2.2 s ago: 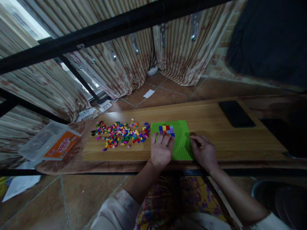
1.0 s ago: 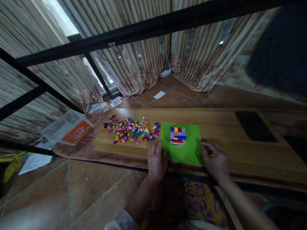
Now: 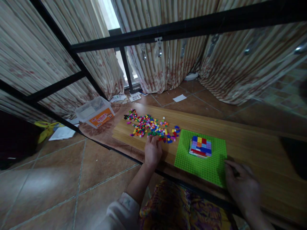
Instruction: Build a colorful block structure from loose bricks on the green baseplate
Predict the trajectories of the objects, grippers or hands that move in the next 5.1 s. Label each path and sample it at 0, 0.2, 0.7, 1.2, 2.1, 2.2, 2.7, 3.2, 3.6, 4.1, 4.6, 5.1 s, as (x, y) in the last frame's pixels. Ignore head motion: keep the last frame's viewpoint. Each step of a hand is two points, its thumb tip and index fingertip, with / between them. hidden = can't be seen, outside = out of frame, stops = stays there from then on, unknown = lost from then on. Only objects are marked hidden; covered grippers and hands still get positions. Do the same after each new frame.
small red brick: hidden (157, 138) (184, 150) (190, 151) (202, 153) stops
small blue brick: hidden hidden hidden hidden hidden hidden hidden hidden hidden (174, 145) (166, 145) hidden
left hand: (158, 142)/(160, 137) (161, 140)/(161, 139) (182, 151)/(185, 152) (203, 152)/(205, 153) (199, 156)/(204, 151) (192, 154)/(198, 146) (158, 150)/(161, 145) (170, 143)/(170, 141) (169, 143)/(170, 144) (174, 146)/(175, 142) (166, 145)/(167, 143) (172, 139)/(173, 136)

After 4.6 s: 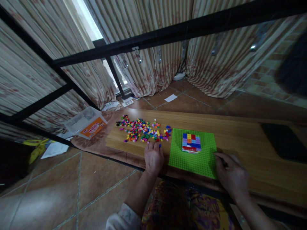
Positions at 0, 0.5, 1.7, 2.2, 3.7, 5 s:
left hand: (159, 147)/(160, 144) (164, 140)/(166, 137) (190, 147)/(190, 148) (188, 146)/(191, 146) (185, 151)/(193, 144) (155, 147)/(156, 146)

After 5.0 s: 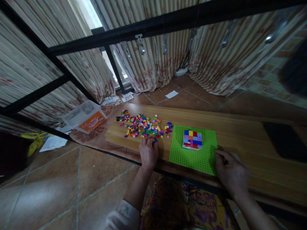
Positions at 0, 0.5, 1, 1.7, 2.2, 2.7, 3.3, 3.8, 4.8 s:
dark blue brick: (155, 140) (184, 140) (188, 137) (188, 137) (186, 136) hidden hidden hidden hidden
long yellow brick: hidden hidden hidden hidden hidden hidden (162, 131) (184, 170) (158, 139)
left hand: (155, 143)/(156, 142) (182, 142)/(186, 141) (186, 140)/(191, 140) (188, 137)/(185, 135) (182, 135)/(180, 134) (156, 131)/(160, 127) (163, 131)/(166, 134) (186, 170)/(190, 173) (150, 142)/(152, 140)
right hand: (218, 155)/(216, 152) (218, 155)/(215, 152) (218, 154)/(214, 152) (218, 155)/(215, 152) (218, 155)/(215, 152) (218, 156)/(216, 152) (222, 150)/(220, 146) (185, 169)/(181, 163) (164, 144)/(161, 142)

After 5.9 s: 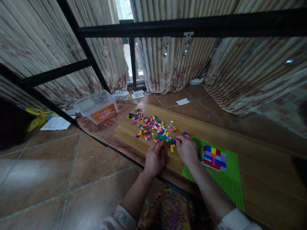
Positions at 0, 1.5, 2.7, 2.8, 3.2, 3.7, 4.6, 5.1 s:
small magenta brick: (176, 139) (219, 164) hidden hidden hidden hidden hidden hidden
magenta brick: hidden hidden hidden hidden hidden hidden (181, 145) (213, 165)
left hand: (163, 150)/(166, 143) (207, 157)/(212, 157) (209, 158)/(208, 151) (210, 155)/(208, 151) (210, 154)/(208, 152) (182, 149)/(183, 147) (180, 150)/(182, 149) (213, 167)/(211, 164)
right hand: (179, 140)/(176, 140) (238, 173)/(228, 170) (214, 157)/(225, 153) (214, 157)/(225, 153) (214, 157)/(225, 153) (213, 159)/(221, 153) (235, 170)/(232, 163) (227, 176)/(222, 166)

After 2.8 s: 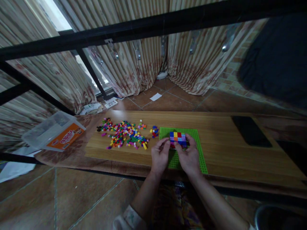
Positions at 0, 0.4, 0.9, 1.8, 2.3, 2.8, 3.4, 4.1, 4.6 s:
magenta brick: hidden hidden hidden (147, 143) (173, 150) (174, 148) (174, 142) stops
left hand: (171, 142)/(170, 139) (172, 141)/(171, 139) (150, 146)/(151, 143) (147, 147)/(149, 146) (173, 152)/(172, 150) (173, 146)/(174, 148) (172, 141)/(171, 143) (172, 139)/(171, 142) (171, 138)/(169, 137)
right hand: (176, 142)/(185, 135) (176, 142)/(185, 135) (176, 144)/(183, 136) (192, 146)/(191, 141) (183, 155)/(179, 148) (178, 151)/(174, 147) (178, 145)/(177, 145) (178, 141)/(181, 139) (176, 140)/(179, 139)

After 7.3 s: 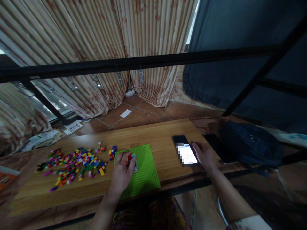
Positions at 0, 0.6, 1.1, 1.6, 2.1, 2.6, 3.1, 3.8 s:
left hand: (134, 158)/(133, 154) (134, 158)/(133, 154) (135, 154)/(135, 154) (144, 149)/(141, 149) (143, 147)/(141, 147) (136, 153)/(135, 154) (131, 149)/(134, 149) (122, 162)/(124, 154)
right hand: (194, 143)/(193, 144) (200, 146)/(197, 147) (199, 145)/(197, 147) (198, 146)/(197, 148) (199, 146)/(197, 148) (207, 146)/(206, 147) (163, 170)/(162, 166) (133, 157)/(137, 148)

